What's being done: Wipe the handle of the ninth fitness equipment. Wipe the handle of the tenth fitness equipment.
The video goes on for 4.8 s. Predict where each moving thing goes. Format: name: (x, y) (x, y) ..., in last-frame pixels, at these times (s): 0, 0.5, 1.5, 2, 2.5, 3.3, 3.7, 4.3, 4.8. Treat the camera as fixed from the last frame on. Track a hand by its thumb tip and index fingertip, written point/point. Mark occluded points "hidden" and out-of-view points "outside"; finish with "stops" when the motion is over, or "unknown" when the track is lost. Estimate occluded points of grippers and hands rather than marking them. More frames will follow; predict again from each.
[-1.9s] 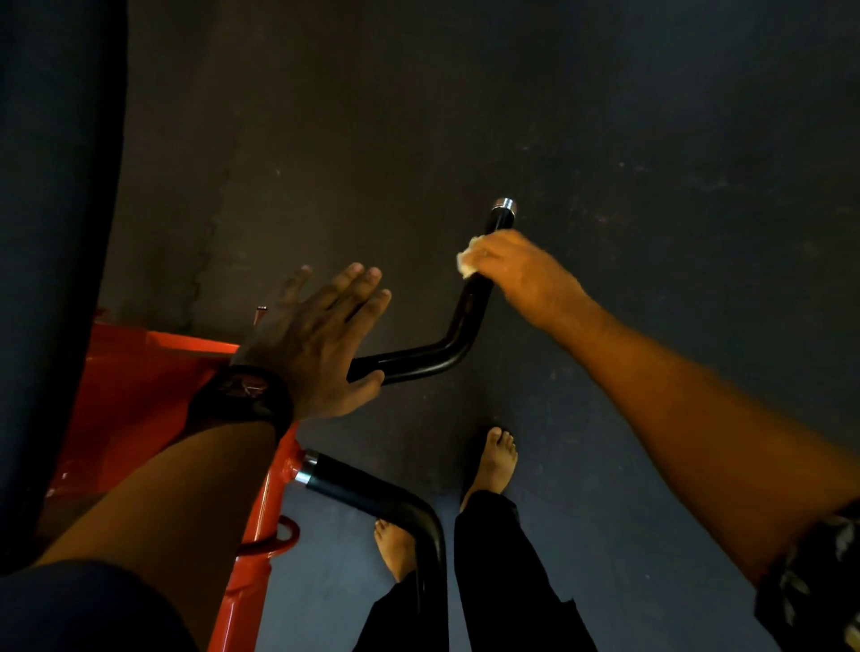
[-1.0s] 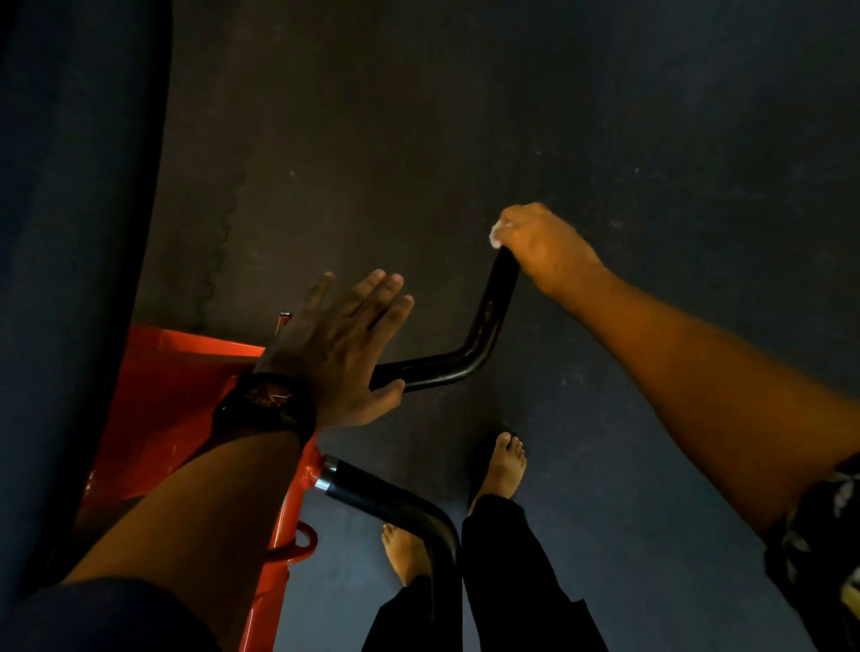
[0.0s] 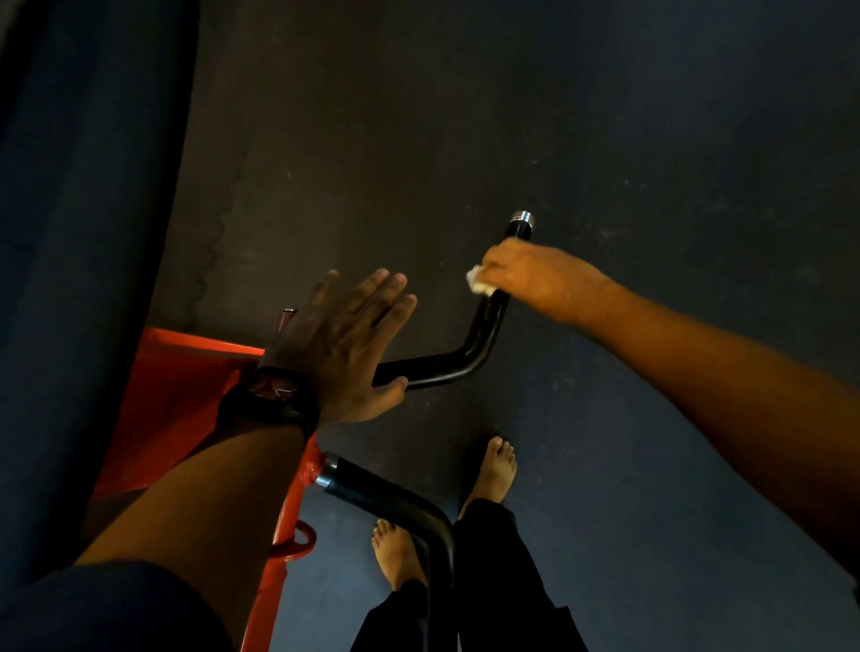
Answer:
crumpled white wipe: (478, 280) (479, 251) (533, 238) (518, 290) (504, 296) (438, 306) (550, 248) hidden hidden
left hand: (404, 379)/(401, 295) (400, 382)/(398, 301) (403, 380)/(399, 302) (402, 378)/(400, 298) (395, 379)/(401, 296) (441, 316)/(436, 267) (514, 202)/(516, 182) unknown
right hand: (505, 293)/(478, 286) (514, 272)/(509, 272) (538, 253)/(533, 235) (513, 310)/(498, 306) (512, 313)/(507, 290) (452, 315)/(444, 294) (623, 214)/(594, 166) unknown

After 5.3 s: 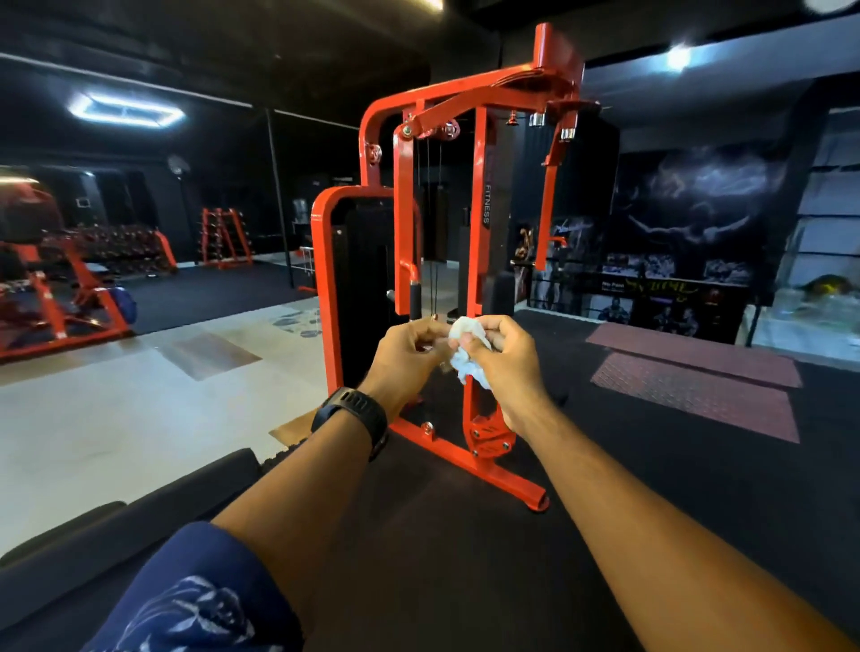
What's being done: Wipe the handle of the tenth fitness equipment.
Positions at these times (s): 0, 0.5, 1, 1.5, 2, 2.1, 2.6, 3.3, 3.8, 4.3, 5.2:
crumpled white wipe: (468, 345) (476, 303) (449, 296) (430, 281) (414, 288) (417, 293) (418, 291) (423, 290) (426, 299) (425, 307) (423, 301)
left hand: (454, 342)/(458, 338) (465, 298)/(465, 300) (432, 289)/(436, 286) (414, 291)/(419, 268) (398, 295)/(418, 267) (399, 291)/(418, 266) (403, 300)/(424, 269) (411, 297)/(429, 269) stops
right hand: (464, 335)/(467, 329) (475, 299)/(475, 294) (451, 293)/(454, 288) (430, 280)/(430, 278) (409, 295)/(412, 286) (413, 300)/(416, 292) (419, 290)/(421, 287) (423, 290)/(424, 291) (431, 293)/(431, 294) (430, 301)/(428, 302) (420, 304)/(419, 298)

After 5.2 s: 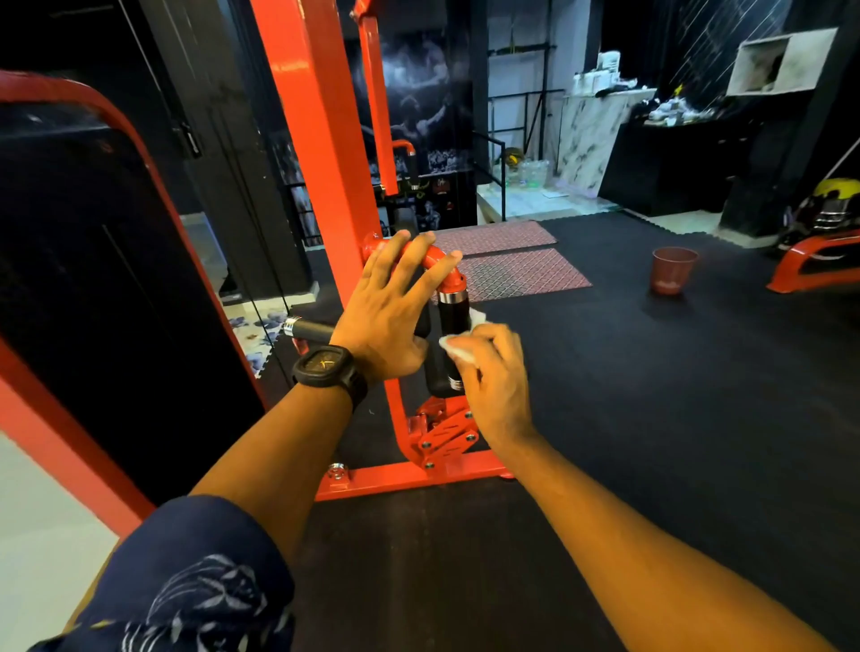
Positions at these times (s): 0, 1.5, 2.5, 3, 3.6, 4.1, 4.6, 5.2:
crumpled white wipe: (464, 339) (480, 339) (481, 314) (483, 300) (484, 313) (481, 335) (472, 356) (449, 352)
right hand: (458, 348)/(450, 336) (482, 333)/(474, 323) (480, 317)/(476, 305) (473, 303)/(466, 287) (477, 314)/(475, 298) (474, 332)/(475, 305) (471, 351)/(476, 342) (452, 359)/(450, 343)

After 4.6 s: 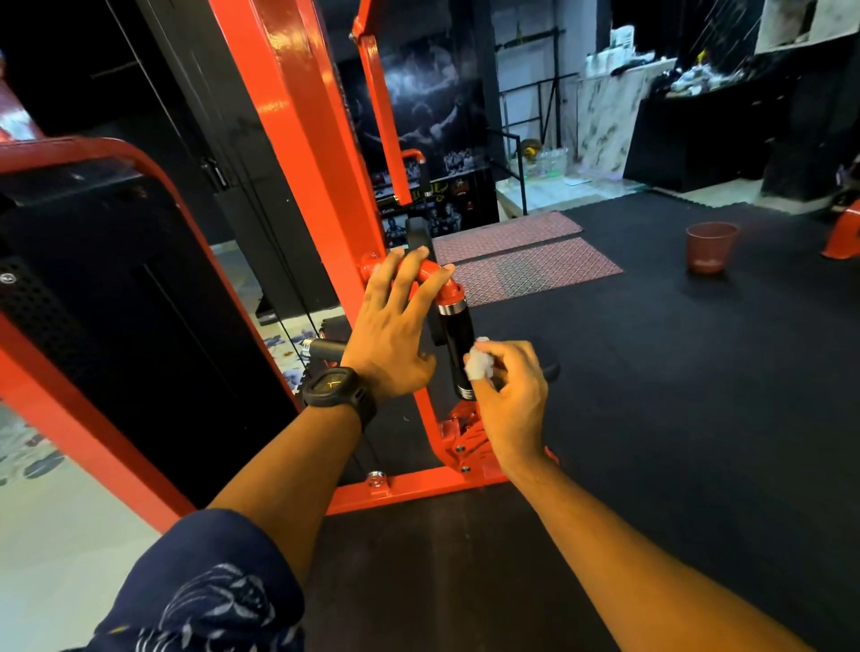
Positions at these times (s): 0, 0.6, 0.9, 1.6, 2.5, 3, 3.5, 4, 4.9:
crumpled white wipe: (478, 363) (455, 361) (450, 349) (451, 355) (464, 364) (488, 351) (486, 318) (488, 304) (451, 377)
left hand: (426, 353)/(442, 266) (425, 342)/(441, 265) (423, 342)/(440, 266) (428, 351)/(441, 272) (414, 364)/(440, 269) (419, 363)/(439, 268) (420, 361)/(439, 269) (421, 359)/(439, 269) (408, 356)/(441, 269)
right hand: (477, 358)/(481, 348) (459, 367)/(456, 351) (454, 359)/(450, 347) (452, 382)/(448, 363) (472, 370)/(466, 359) (488, 354)/(475, 330) (473, 321)/(457, 317) (472, 310)/(466, 304) (464, 372)/(457, 365)

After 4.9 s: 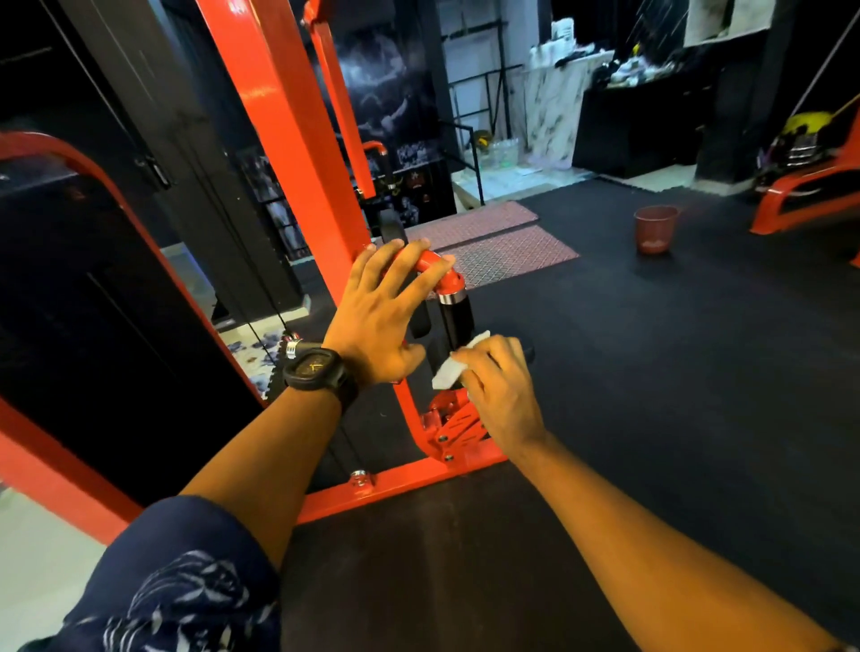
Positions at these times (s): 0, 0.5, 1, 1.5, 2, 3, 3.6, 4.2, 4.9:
crumpled white wipe: (456, 364) (452, 341) (454, 310) (454, 315) (453, 363) (491, 304) (491, 327) (459, 318) (416, 379)
left hand: (412, 347)/(441, 257) (404, 342)/(440, 256) (415, 336)/(444, 255) (417, 337)/(444, 255) (409, 340)/(445, 255) (418, 340)/(445, 251) (420, 341)/(443, 250) (425, 338)/(444, 248) (395, 349)/(425, 267)
right hand: (469, 358)/(460, 352) (456, 347)/(457, 331) (452, 346)/(448, 333) (457, 363)/(449, 344) (462, 373)/(458, 365) (483, 309)/(471, 293) (474, 322)/(462, 321) (468, 322)/(462, 315) (424, 385)/(421, 381)

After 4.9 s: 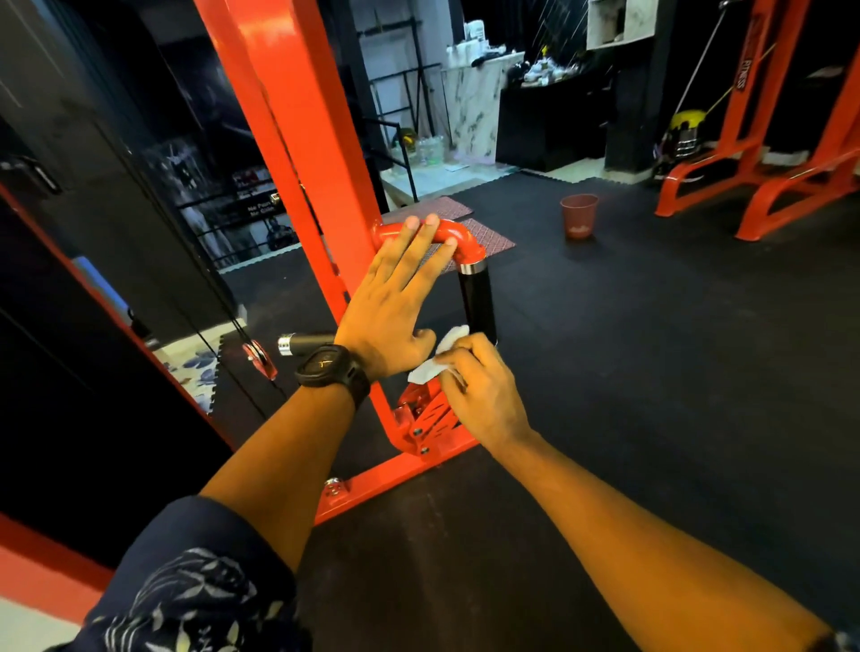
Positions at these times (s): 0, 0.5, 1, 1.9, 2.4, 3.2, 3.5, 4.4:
crumpled white wipe: (438, 358) (345, 349) (326, 324) (314, 328) (316, 327) (308, 343) (326, 358) (343, 370)
left hand: (419, 328)/(447, 239) (303, 386)/(297, 313) (307, 374)/(289, 320) (303, 361)/(305, 331) stops
right hand: (448, 362)/(443, 359) (347, 372)/(345, 363) (339, 386)/(330, 338) (297, 333)/(309, 336) (318, 344)/(320, 335) (309, 358)/(303, 354) (327, 361)/(329, 355) (331, 368)/(347, 360)

